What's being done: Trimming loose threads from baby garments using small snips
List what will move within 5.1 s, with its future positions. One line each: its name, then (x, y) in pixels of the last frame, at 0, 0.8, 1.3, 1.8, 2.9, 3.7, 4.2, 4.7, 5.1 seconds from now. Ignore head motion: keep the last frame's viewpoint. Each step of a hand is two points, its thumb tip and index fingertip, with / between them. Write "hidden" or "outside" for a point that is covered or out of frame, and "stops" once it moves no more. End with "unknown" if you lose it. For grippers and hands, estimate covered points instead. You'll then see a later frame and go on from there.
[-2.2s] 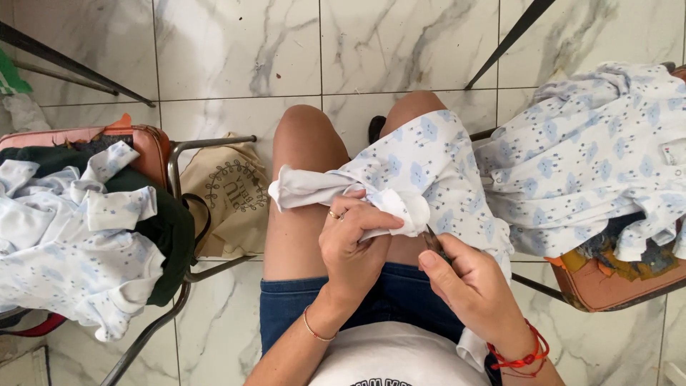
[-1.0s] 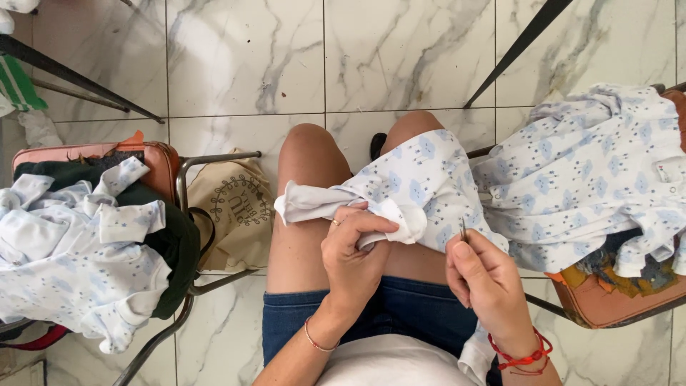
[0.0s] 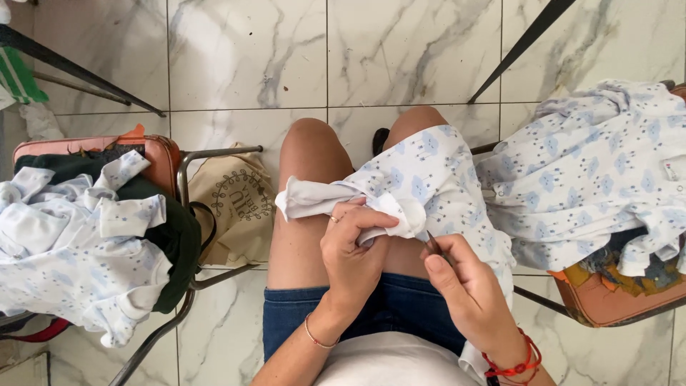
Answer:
small green thread snips: (435, 249) (437, 240) (484, 266) (436, 255) (385, 257) (374, 205) (443, 210) (519, 215) (471, 238)
white cloud-print baby garment: (420, 187) (421, 187) (419, 187) (416, 183) (424, 188) (415, 187) (414, 195) (418, 191) (431, 196)
left hand: (379, 227)/(391, 224) (387, 225)/(397, 228) (368, 218)/(352, 201) (334, 215)/(329, 206) (312, 236)/(316, 238) (298, 228)/(325, 267) (259, 188)/(247, 168) (300, 246)/(287, 245) (304, 330)/(321, 303)
right hand: (431, 258)/(422, 262) (433, 250)/(430, 261) (494, 229)/(479, 240) (391, 250)/(394, 229) (362, 261)/(352, 266) (363, 223)/(356, 224) (491, 195)/(488, 220) (486, 194)/(507, 229) (345, 249)/(323, 201)

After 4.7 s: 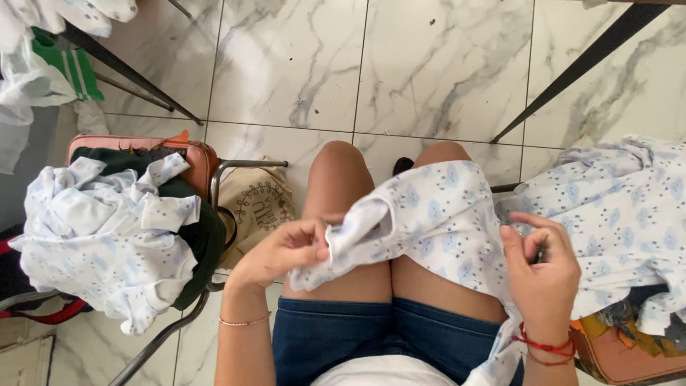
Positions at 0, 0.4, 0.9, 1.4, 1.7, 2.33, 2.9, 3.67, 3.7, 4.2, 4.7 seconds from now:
small green thread snips: (539, 253) (492, 268) (421, 290) (441, 283) (541, 276) outside (639, 244) (392, 330) (387, 323) (386, 314) (498, 331)
white cloud-print baby garment: (439, 220) (450, 227) (442, 237) (446, 232) (448, 228) (470, 218) (594, 218) stops
white cloud-print baby garment: (107, 262) (107, 262) (107, 262) (107, 262) (107, 262) (107, 262) (107, 262) (78, 271) (67, 274) outside (240, 331)
left hand: (330, 256)/(318, 254) (332, 331)/(347, 310) (330, 202)/(310, 228) (367, 279)/(377, 246) (367, 262)/(358, 257) (314, 208)/(299, 213) (322, 225)/(325, 215) (176, 276)/(148, 277) (167, 278)/(144, 283) (41, 306)/(50, 322) (308, 290)/(319, 287)
right hand: (508, 229)/(527, 264) (370, 264)/(358, 216) (377, 276)/(384, 277) (403, 251)/(422, 276) (403, 265)/(419, 259) (668, 237)/outside (628, 221)/(595, 227) (360, 327)/(385, 353) (358, 321)/(381, 351) (359, 316)/(378, 342) (482, 317)/(486, 330)

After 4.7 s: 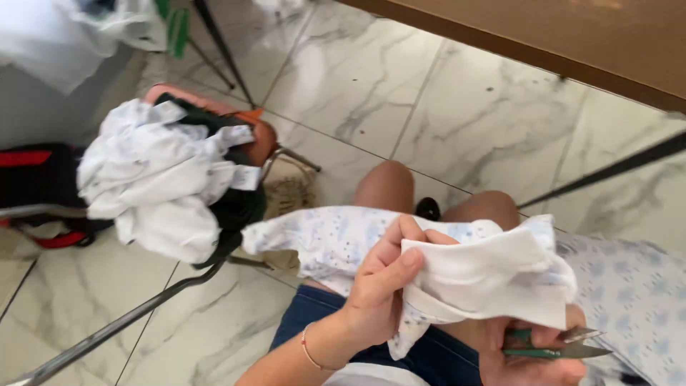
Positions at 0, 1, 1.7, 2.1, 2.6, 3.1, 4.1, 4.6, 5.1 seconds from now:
small green thread snips: (552, 343) (569, 323) (577, 325) (577, 322) (529, 298) (534, 294) (542, 302) stops
white cloud-print baby garment: (397, 257) (462, 247) (469, 241) (474, 240) (474, 240) (473, 241) (479, 241) stops
left hand: (417, 253)/(414, 256) (493, 285)/(493, 285) (516, 288)/(515, 292) (521, 282)/(521, 287) (511, 266)/(514, 273) (515, 272)/(520, 280) (525, 289)/(527, 284) stops
right hand: (540, 327)/(537, 341) (560, 315)/(531, 317) (545, 300)/(541, 304) (557, 308)/(542, 310) (529, 303)/(512, 308) (535, 297)/(519, 310) (538, 305)/(533, 313) stops

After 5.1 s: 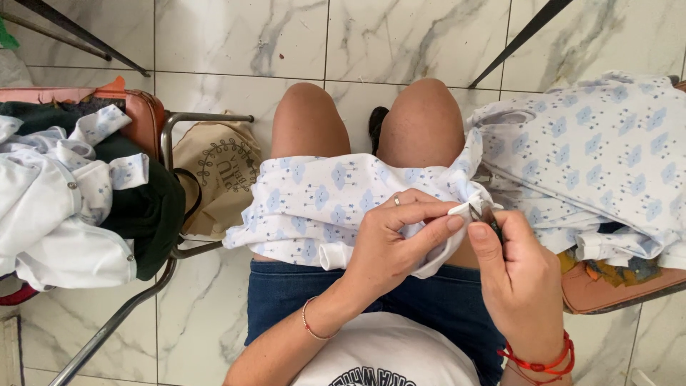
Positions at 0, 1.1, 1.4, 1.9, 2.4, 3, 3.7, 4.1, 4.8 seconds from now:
small green thread snips: (489, 222) (521, 234) (573, 186) (681, 67) outside (571, 207) (530, 207) (464, 198) (478, 192)
white cloud-print baby garment: (349, 202) (350, 201) (350, 202) (342, 203) (337, 192) (345, 191) (353, 189) stops
left hand: (457, 225)/(461, 211) (448, 216)/(453, 208) (435, 206)/(441, 200) (404, 177)/(409, 187) (399, 167)/(398, 180) (436, 180)/(436, 189) (443, 188)/(446, 186) (434, 178)/(436, 190) (445, 186)/(446, 201)
right hand: (478, 227)/(482, 235) (479, 229)/(502, 211) (526, 160)/(532, 170) (667, 40)/(659, 57) (613, 12)/outside (532, 183)/(535, 184) (502, 179)/(500, 183) (467, 207)/(458, 206) (477, 200)/(467, 208)

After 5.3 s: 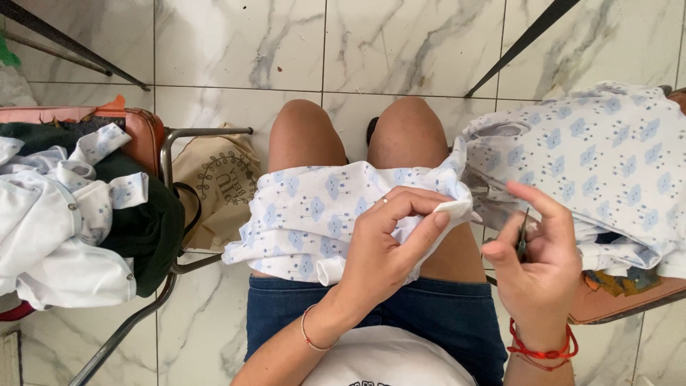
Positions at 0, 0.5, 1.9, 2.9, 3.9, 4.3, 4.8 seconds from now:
small green thread snips: (522, 239) (552, 207) (494, 237) (487, 213) (508, 239) (532, 254) (482, 216)
left hand: (444, 214)/(451, 215) (450, 214)/(455, 212) (457, 222)/(467, 212) (422, 192)/(428, 200) (470, 213)/(469, 212) (463, 202)/(459, 208) (462, 199)/(461, 206)
right hand: (487, 235)/(514, 190) (554, 221)/(530, 200) (477, 235)/(487, 239) (465, 208)/(472, 197) (466, 205)/(480, 201) (514, 229)/(510, 231) (481, 226)/(479, 225)

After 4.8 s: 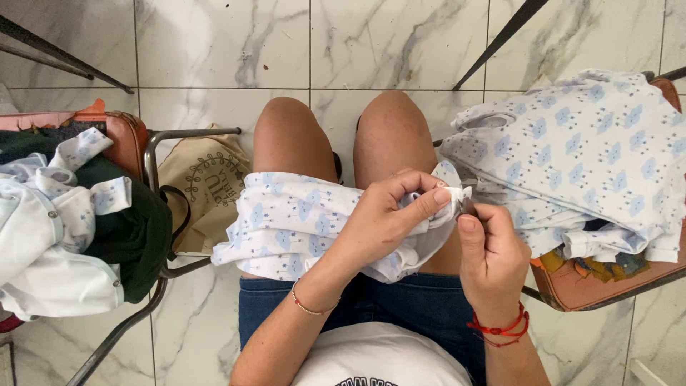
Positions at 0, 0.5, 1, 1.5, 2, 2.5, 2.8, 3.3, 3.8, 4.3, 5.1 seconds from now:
small green thread snips: (468, 210) (488, 205) (484, 214) (501, 222) (474, 234) (482, 221) (480, 219) (491, 221) (478, 219) (475, 242) (469, 245)
white cloud-print baby garment: (334, 219) (334, 220) (357, 229) (327, 219) (324, 223) (323, 219) (323, 214) (324, 214) (321, 214) (323, 214) (322, 207)
left hand: (446, 194)/(446, 201) (455, 203)/(453, 201) (366, 128)/(360, 110) (415, 199)/(403, 207) (394, 193)/(387, 203) (384, 220)/(368, 214) (375, 188)/(351, 214) (367, 174)/(364, 200) (373, 171)/(370, 170) (437, 237)/(432, 246) (432, 217)/(421, 221)
right hand: (467, 221)/(466, 220) (493, 211)/(476, 215) (468, 212)/(458, 215) (493, 213)/(470, 210) (420, 243)/(449, 235) (454, 223)/(444, 212) (454, 216)/(442, 206) (456, 220)/(451, 214) (465, 219)/(436, 212) (469, 211)/(457, 232) (469, 199)/(455, 216)

